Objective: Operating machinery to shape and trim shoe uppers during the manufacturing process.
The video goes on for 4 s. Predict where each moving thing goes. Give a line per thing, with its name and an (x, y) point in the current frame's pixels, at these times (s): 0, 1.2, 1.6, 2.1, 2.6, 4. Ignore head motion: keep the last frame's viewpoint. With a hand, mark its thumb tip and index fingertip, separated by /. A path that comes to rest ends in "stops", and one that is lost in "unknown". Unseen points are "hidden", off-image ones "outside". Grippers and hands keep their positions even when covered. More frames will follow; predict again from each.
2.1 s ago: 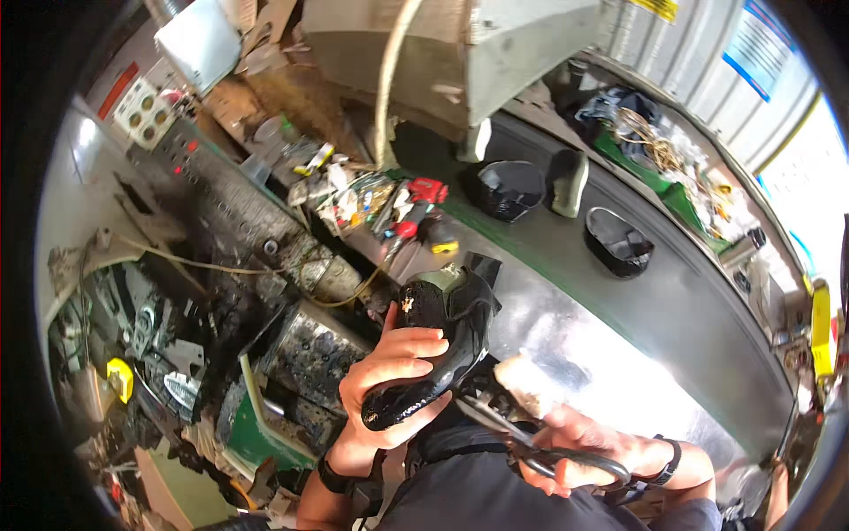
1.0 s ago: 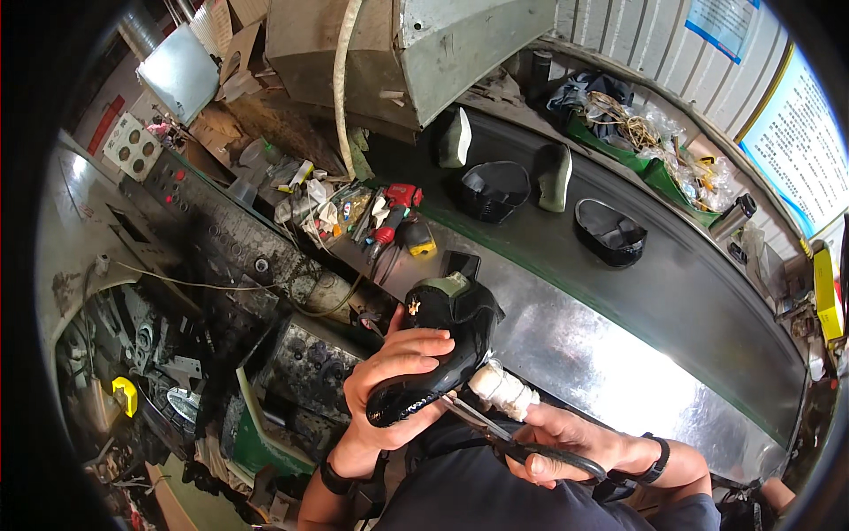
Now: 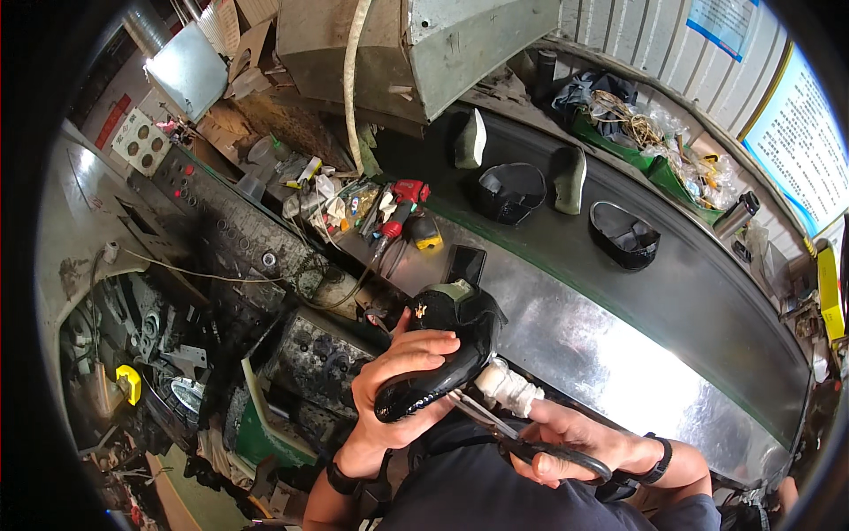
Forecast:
glossy black shoe on a last: (444, 349) (443, 361) (442, 365) (445, 362) (445, 363) (450, 370)
left hand: (458, 397)/(440, 361) (451, 405)/(440, 371) (453, 406)/(441, 372) (456, 403)/(445, 370) (458, 405)/(445, 371) (467, 411)/(452, 379)
right hand: (532, 466)/(494, 425) (506, 475)/(520, 405) (524, 495)/(519, 448) (509, 476)/(498, 430) (507, 478)/(523, 418) (518, 482)/(505, 435)

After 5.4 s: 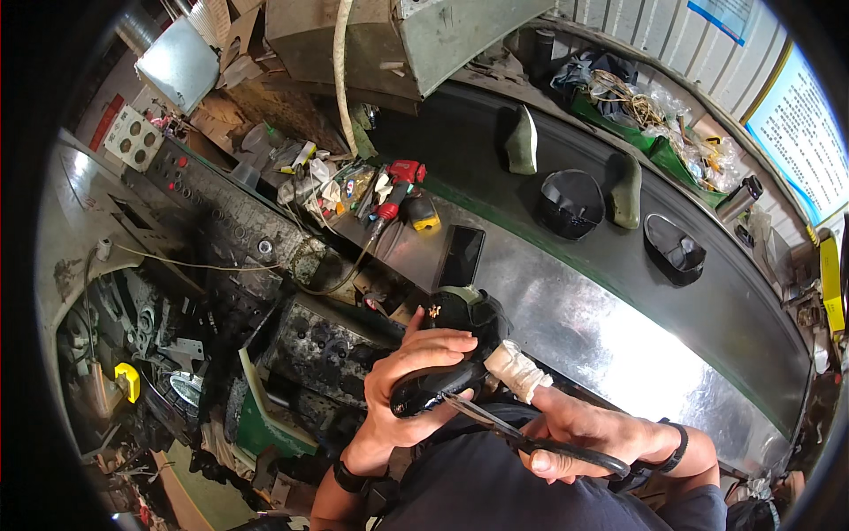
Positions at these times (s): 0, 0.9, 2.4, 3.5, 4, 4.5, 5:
metal lasting pliers: (525, 441) (521, 448) (560, 386) (555, 383) (514, 441) (511, 434) (514, 443)
right hand: (525, 464)/(511, 428) (522, 475)/(508, 427) (541, 437)/(543, 337) (530, 441)/(539, 326) (511, 473)/(493, 403) (510, 472)/(506, 386) (515, 475)/(508, 426)

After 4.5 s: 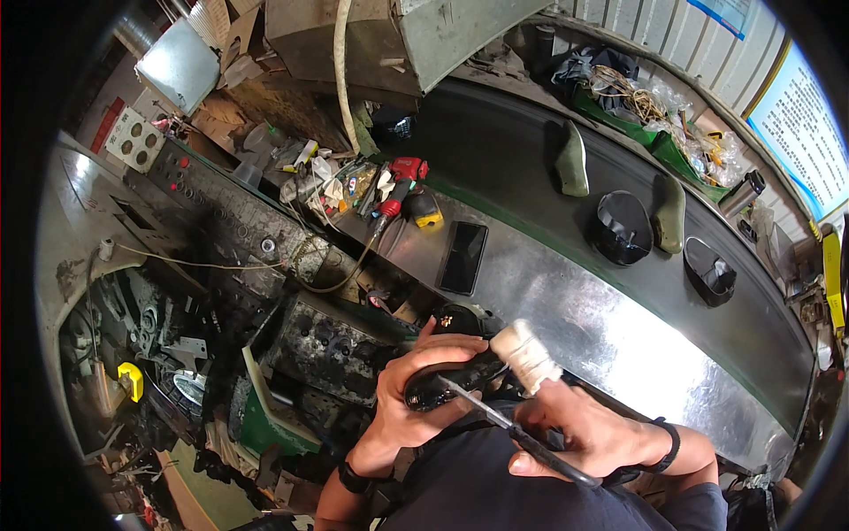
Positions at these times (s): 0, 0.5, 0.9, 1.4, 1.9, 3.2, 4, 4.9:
metal lasting pliers: (515, 430) (518, 439) (513, 441) (538, 393) (498, 385) (530, 327) hidden hidden
glossy black shoe on a last: (454, 362) (449, 361) (449, 363) (441, 366) (448, 376) (413, 376) (358, 331) (579, 310)
left hand: (476, 400)/(470, 358) (475, 399)/(468, 354) (475, 400)/(468, 356) (456, 389)/(445, 330) (468, 394)/(463, 340) (432, 396)/(418, 337) (314, 349)/(306, 302) (510, 176)/(520, 219)
right hand: (514, 469)/(510, 382) (519, 472)/(512, 423) (511, 483)/(509, 425) (528, 417)/(553, 321) (498, 415)/(509, 363) (501, 333)/(528, 264) (452, 289)/(441, 315) (608, 403)/(630, 346)

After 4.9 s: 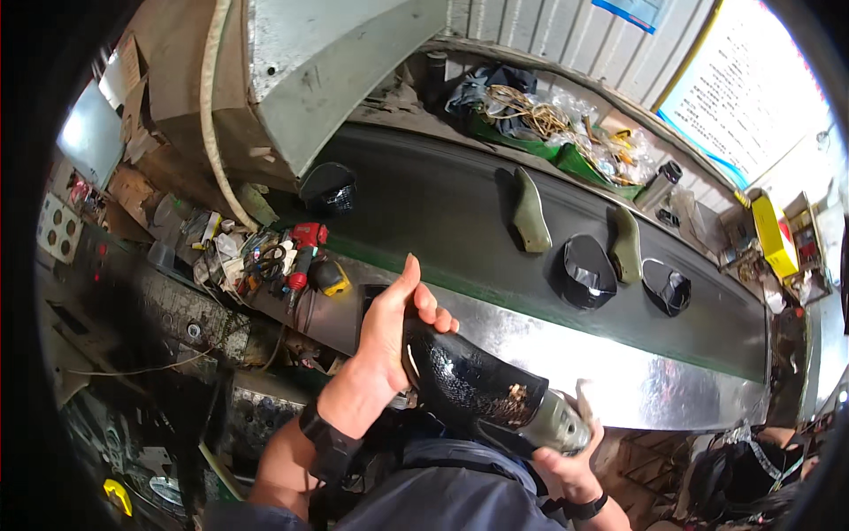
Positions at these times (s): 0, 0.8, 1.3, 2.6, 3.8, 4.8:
glossy black shoe on a last: (488, 392) (496, 395) (616, 394) (735, 398) (735, 398) hidden
green shoe last: (625, 246) (625, 246) (625, 246) (548, 343) (532, 398) (396, 525)
black patent shoe upper: (666, 287) (666, 287) (666, 287) (690, 304) (545, 375) (356, 526)
left hand: (398, 259)/(415, 306) (410, 314)/(452, 354) (556, 318)/(547, 331) (545, 370)/(538, 346) (504, 320)/(496, 323) (301, 465)/(290, 464)
right hand: (542, 451)/(556, 387) (557, 439)/(541, 397) (637, 407)/(633, 398) (692, 320)/(682, 320) (521, 435)/(556, 394) (401, 476)/(389, 457)

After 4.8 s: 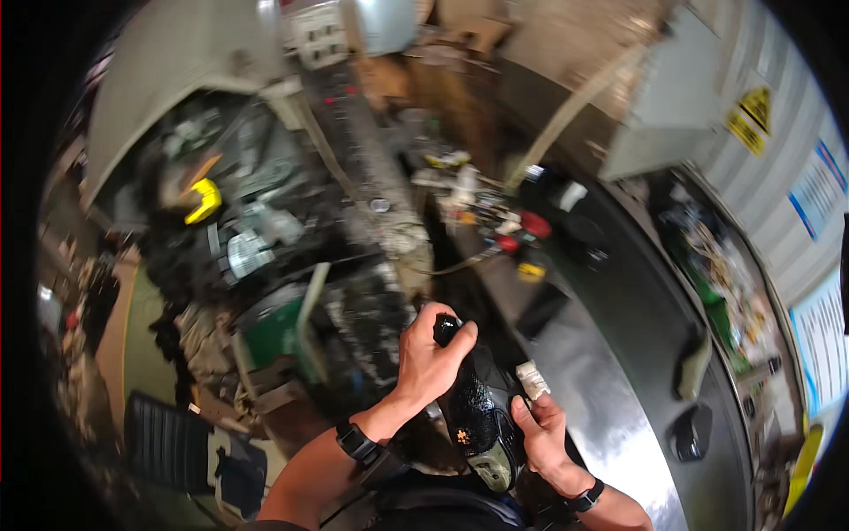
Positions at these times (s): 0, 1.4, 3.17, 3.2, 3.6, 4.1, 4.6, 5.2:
green shoe last: (483, 431) (255, 301) (255, 299) (255, 299) hidden hidden hidden hidden
black patent shoe upper: (475, 398) (252, 278) (247, 263) (247, 263) hidden hidden hidden hidden
green shoe last: (692, 366) (692, 366) (692, 366) (692, 366) (692, 366) (692, 366) (716, 382) (665, 409)
black patent shoe upper: (691, 433) (691, 433) (691, 433) (691, 433) (691, 433) (711, 451) (731, 396) (682, 428)
left hand: (468, 328)/(450, 324) (240, 295)/(250, 295) (218, 320)/(227, 316) (219, 314)/(228, 309) (409, 320)/(407, 301) (540, 365)/(541, 358) (530, 369)/(530, 364) (602, 414)/(599, 410)
right hand: (511, 403)/(510, 385) (280, 278)/(279, 277) (441, 335)/(443, 338) (454, 343)/(455, 345) (624, 422)/(629, 418) (705, 462)/(699, 472) (692, 408)/(719, 394) (631, 447)/(673, 426)

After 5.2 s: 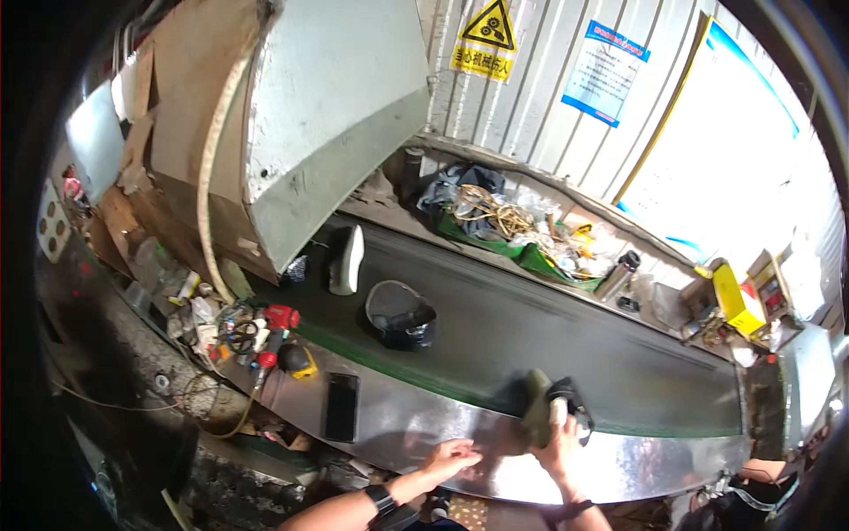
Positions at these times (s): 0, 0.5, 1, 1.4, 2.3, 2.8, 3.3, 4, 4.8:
green shoe last: (537, 408) (473, 460) (484, 463) (487, 473) (482, 479) (427, 523) outside hidden outside
black patent shoe upper: (570, 409) (555, 476) (550, 479) (492, 476) (474, 463) (403, 495) outside hidden (148, 527)
left hand: (476, 453)/(473, 445) (477, 476)/(456, 434) (490, 445)/(474, 432) (489, 430)/(483, 433) (469, 427)/(450, 418) (386, 449)/(364, 435) unknown
right hand: (533, 449)/(561, 406) (580, 507)/(575, 499) (575, 508)/(561, 500) outside/(483, 517) (473, 509)/(498, 481) (435, 489)/(417, 494) outside outside/(151, 525) (157, 521)/(158, 511)

